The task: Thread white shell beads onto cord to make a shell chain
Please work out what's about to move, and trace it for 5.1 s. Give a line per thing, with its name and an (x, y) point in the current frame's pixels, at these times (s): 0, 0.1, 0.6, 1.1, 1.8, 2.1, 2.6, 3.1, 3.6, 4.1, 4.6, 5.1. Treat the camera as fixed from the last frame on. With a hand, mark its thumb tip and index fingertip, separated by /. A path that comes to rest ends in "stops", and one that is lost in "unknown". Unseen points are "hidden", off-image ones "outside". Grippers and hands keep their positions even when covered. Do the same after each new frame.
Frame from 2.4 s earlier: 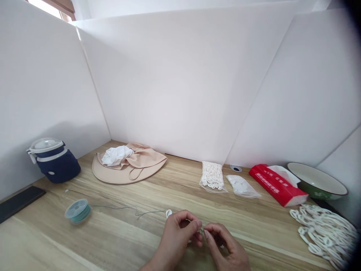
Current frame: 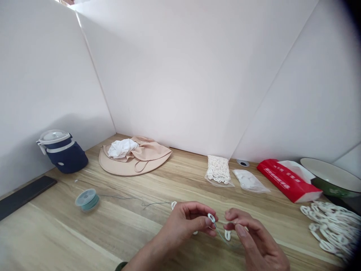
thin green cord strung with white shells: (221, 225) (223, 228) (219, 228) (218, 227) (217, 231) (213, 235) (211, 238) (219, 228) (218, 234) (206, 237) (185, 222) (217, 231)
white cowrie shell bead: (212, 218) (213, 219) (213, 219) (213, 219) (214, 219) (213, 224) (211, 238) (210, 228) hidden hidden hidden hidden
left hand: (215, 223)/(217, 216) (217, 224)/(219, 218) (218, 223)/(218, 217) (217, 224)/(218, 217) (216, 218)/(219, 217) (213, 213)/(219, 219) (213, 218)/(221, 219) (215, 235)/(222, 218) (209, 237)/(216, 244) (206, 226)/(206, 237) (232, 245)/(244, 243) (225, 217)/(226, 221)
right hand: (240, 227)/(237, 227) (244, 228)/(239, 229) (223, 225)/(222, 226) (223, 226)/(222, 227) (220, 230)/(217, 226) (220, 229)/(217, 224) (210, 227)/(209, 233) (242, 212)/(237, 212) (245, 208)/(245, 214) (214, 233)/(217, 239) outside outside

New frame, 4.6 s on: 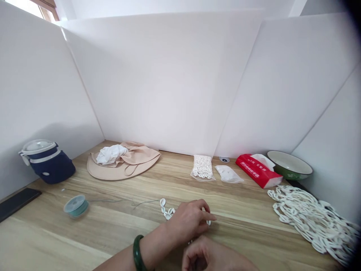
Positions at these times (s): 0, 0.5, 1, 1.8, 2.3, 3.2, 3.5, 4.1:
thin green cord strung with white shells: (170, 214) (196, 217) (190, 212) (191, 212) (193, 211) stops
white cowrie shell bead: hidden hidden (186, 207) (189, 210) (191, 212) (191, 205) stops
left hand: (209, 227)/(219, 224) (203, 204)/(205, 209) (189, 199)/(194, 207) (190, 205)/(187, 213) (193, 211)/(195, 201) (193, 207)/(196, 205) (191, 204)/(196, 201) (192, 205)/(196, 201)
right hand: outside (188, 250)/(191, 250) (196, 210)/(197, 218) (193, 213)/(193, 215) (195, 210)/(195, 213) (200, 208)/(200, 209) (199, 211)/(199, 212) (199, 211)/(200, 215)

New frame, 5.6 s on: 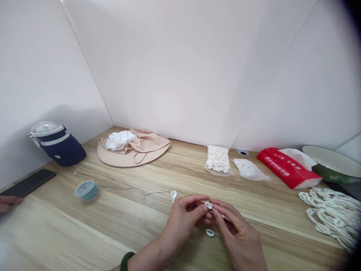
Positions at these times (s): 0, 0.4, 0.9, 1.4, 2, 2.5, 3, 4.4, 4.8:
left hand: (213, 207)/(213, 200) (214, 209)/(214, 205) (213, 210)/(212, 208) (213, 211)/(207, 210) (210, 206)/(204, 207) (211, 205)/(208, 206) (216, 212)/(211, 208) (212, 208)/(213, 206) (213, 210)/(210, 208)
right hand: (215, 211)/(208, 207) (214, 211)/(208, 207) (213, 215)/(207, 209) (214, 217)/(206, 208) (221, 210)/(218, 200) (214, 212)/(212, 211) (215, 212)/(213, 212) (214, 209)/(214, 209) (210, 212)/(211, 212)

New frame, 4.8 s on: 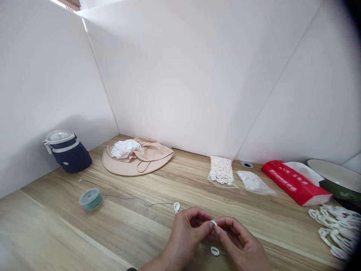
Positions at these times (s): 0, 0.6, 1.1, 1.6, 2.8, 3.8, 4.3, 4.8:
thin green cord strung with white shells: (215, 227) (216, 227) (215, 226) (217, 228) (217, 231) (207, 226) (212, 226) (219, 227)
white cowrie shell bead: (213, 223) (211, 219) (211, 219) (214, 222) (218, 229) (212, 225) (215, 236) (226, 231)
left hand: (218, 224)/(215, 223) (212, 216)/(209, 218) (213, 216)/(208, 216) (214, 219)/(215, 220) (216, 235)/(216, 237) (210, 213)/(207, 219) (214, 221)/(212, 226) (220, 228)/(218, 223)
right hand: (215, 227)/(215, 227) (221, 226)/(217, 220) (218, 229)/(216, 230) (217, 228)/(216, 230) (217, 228)/(220, 240) (214, 228)/(217, 238) (217, 228)/(215, 224) (226, 219)/(224, 220)

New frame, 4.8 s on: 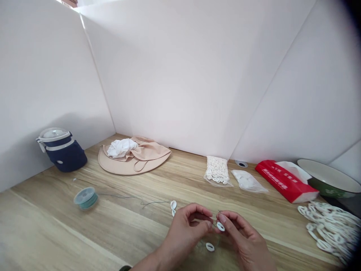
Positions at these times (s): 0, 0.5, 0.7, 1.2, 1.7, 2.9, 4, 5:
thin green cord strung with white shells: (214, 223) (210, 227) (210, 226) (218, 225) (218, 224) (212, 223) (212, 224) (210, 229)
white cowrie shell bead: (221, 227) (214, 226) (213, 226) (213, 222) (211, 221) (209, 227) (210, 220) (210, 223)
left hand: (216, 224)/(214, 219) (214, 231)/(220, 227) (213, 229)/(219, 226) (220, 227)/(216, 224) (219, 224)/(216, 222) (214, 216)/(214, 226) (216, 222)/(213, 208) (216, 219)/(212, 204)
right hand: (221, 215)/(219, 216) (216, 221)/(215, 221) (215, 221)/(214, 221) (223, 218)/(221, 219) (228, 216)/(225, 219) (214, 223)/(214, 226) (217, 227)/(215, 225) (216, 228)/(212, 225)

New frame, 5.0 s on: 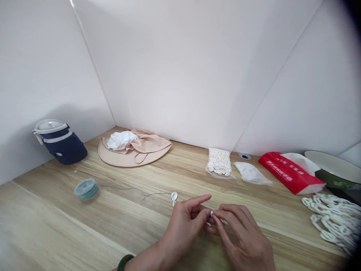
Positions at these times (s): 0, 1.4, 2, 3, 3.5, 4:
thin green cord strung with white shells: (212, 220) (190, 214) (189, 218) (204, 225) stops
white cowrie shell bead: (212, 214) (209, 221) (221, 215) (209, 215) (208, 208) (208, 208)
left hand: (218, 210)/(214, 195) (179, 174)/(180, 168) (185, 179)/(187, 174) (213, 208)/(217, 209) (215, 205)/(216, 204) (214, 206)/(216, 206)
right hand: (217, 219)/(213, 216) (209, 223)/(206, 220) (225, 214)/(223, 208) (213, 219)/(208, 212) (216, 209)/(210, 202) (214, 209)/(213, 215)

